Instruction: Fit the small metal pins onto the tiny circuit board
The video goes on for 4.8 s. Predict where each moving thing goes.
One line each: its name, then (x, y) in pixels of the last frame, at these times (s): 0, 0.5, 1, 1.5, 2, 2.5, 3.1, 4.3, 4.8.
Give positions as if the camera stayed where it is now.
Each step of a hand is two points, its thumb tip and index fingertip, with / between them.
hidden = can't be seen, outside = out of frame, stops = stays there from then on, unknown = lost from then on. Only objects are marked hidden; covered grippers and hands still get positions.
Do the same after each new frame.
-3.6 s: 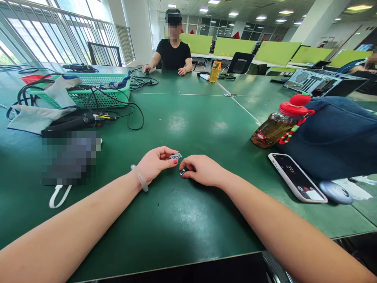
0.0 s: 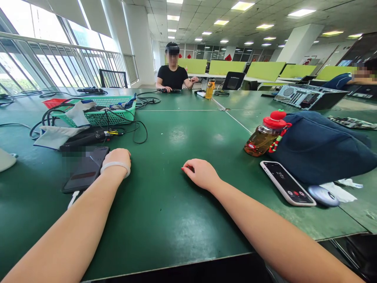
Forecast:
right hand: (184, 168)/(185, 172) (184, 170)/(184, 174) (180, 179)/(178, 171) (181, 177)/(181, 177) (184, 169)/(180, 168) (181, 170)/(181, 165) (178, 174)/(174, 173) (190, 179)/(189, 180) (186, 171)/(186, 174)

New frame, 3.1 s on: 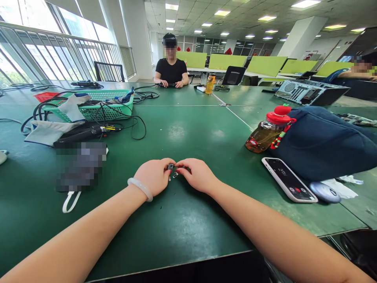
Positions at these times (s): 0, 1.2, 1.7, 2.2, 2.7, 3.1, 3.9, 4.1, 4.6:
left hand: (170, 171)/(175, 166) (180, 171)/(183, 165) (178, 171)/(181, 166) (181, 174)/(181, 167) (180, 173)/(182, 165) (176, 170)/(176, 165) stops
right hand: (178, 171)/(174, 170) (190, 176)/(189, 177) (187, 168)/(187, 171) (183, 167)/(182, 168) (182, 167)/(186, 173) (186, 184)/(185, 183) (182, 179)/(184, 180) stops

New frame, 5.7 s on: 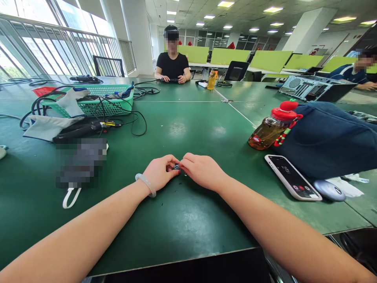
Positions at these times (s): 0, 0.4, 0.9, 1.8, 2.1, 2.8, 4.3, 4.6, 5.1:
right hand: (183, 167)/(185, 169) (184, 165)/(185, 167) (183, 165)/(187, 167) (185, 163)/(186, 165) (185, 162)/(186, 164) (184, 162)/(182, 162) (186, 163)/(184, 166) (184, 165)/(182, 167) (185, 163)/(184, 163)

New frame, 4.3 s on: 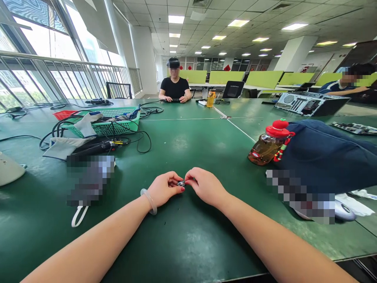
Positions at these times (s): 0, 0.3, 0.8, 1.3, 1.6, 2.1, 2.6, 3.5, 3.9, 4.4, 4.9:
tiny circuit board: (181, 184) (181, 184) (181, 181) (181, 181) (181, 181) (180, 184) (168, 172) hidden hidden hidden hidden
tiny circuit board: hidden hidden hidden hidden hidden hidden hidden hidden hidden (135, 162) (178, 177)
left hand: (185, 189)/(183, 183) (187, 190)/(184, 184) (183, 187)/(184, 179) (183, 182)/(185, 177) (185, 181)/(187, 177) (186, 186)/(187, 181) (169, 173)/(171, 171) unknown
right hand: (189, 181)/(188, 183) (188, 182)/(186, 184) (189, 180)/(187, 180) (185, 184)/(185, 183) (182, 187)/(186, 185) (180, 191)/(186, 191) (183, 186)/(186, 189) (186, 186)/(186, 190) (186, 187)/(186, 189) (186, 186)/(187, 189) (187, 189)/(185, 179)

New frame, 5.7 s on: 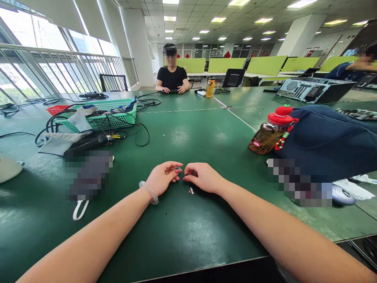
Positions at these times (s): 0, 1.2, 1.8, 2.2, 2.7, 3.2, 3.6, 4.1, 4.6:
tiny circuit board: (177, 169) (184, 174) (178, 174) (180, 174) (181, 176) stops
left hand: (180, 171)/(183, 167) (185, 182)/(190, 167) (181, 178)/(186, 175) (179, 176)/(185, 171) (181, 179)/(185, 173) (183, 181)/(181, 175) (183, 182)/(180, 176) (187, 185)/(182, 179) (184, 183)/(181, 177)
right hand: (185, 178)/(187, 179) (185, 176)/(189, 181) (193, 188)/(191, 185) (193, 189)/(190, 187) (189, 180)/(192, 181) (193, 176)/(194, 176) (192, 171)/(193, 175) (185, 176)/(184, 178) (191, 189)/(191, 188)

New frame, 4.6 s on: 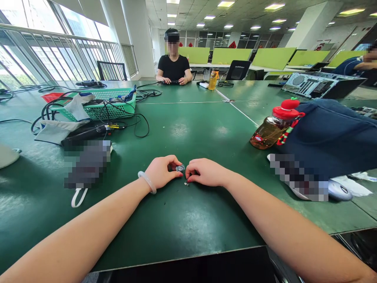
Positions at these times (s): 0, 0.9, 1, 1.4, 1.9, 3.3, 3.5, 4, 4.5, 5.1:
small silver metal clip: (186, 183) (184, 176) stops
right hand: (189, 181)/(189, 180) (188, 179)/(189, 181) (188, 176)/(190, 178) (195, 164)/(195, 166) (194, 164)/(196, 167) (195, 166)/(193, 167) (195, 167)/(194, 168) (193, 166)/(195, 168) (191, 165)/(191, 168) (185, 166)/(184, 168)

